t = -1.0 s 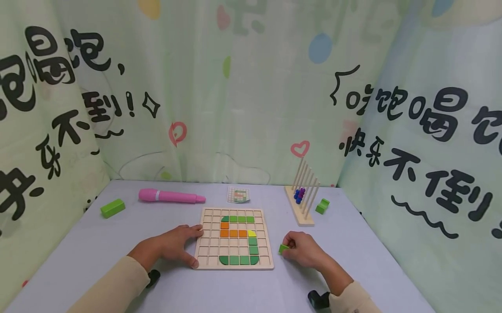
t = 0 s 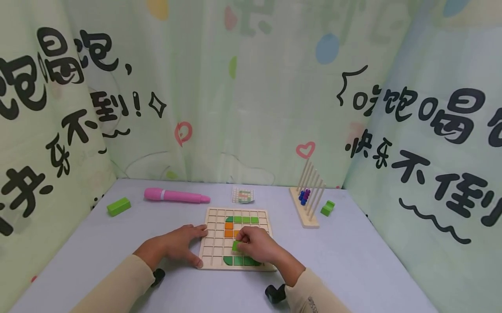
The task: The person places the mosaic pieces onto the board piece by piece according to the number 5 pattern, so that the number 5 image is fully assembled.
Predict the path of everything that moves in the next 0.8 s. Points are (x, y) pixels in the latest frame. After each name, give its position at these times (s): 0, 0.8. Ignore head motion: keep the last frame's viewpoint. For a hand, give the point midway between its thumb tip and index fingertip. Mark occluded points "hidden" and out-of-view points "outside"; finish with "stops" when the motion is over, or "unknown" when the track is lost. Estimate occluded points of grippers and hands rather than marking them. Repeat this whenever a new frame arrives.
light green square mosaic tile: (236, 246) (227, 250)

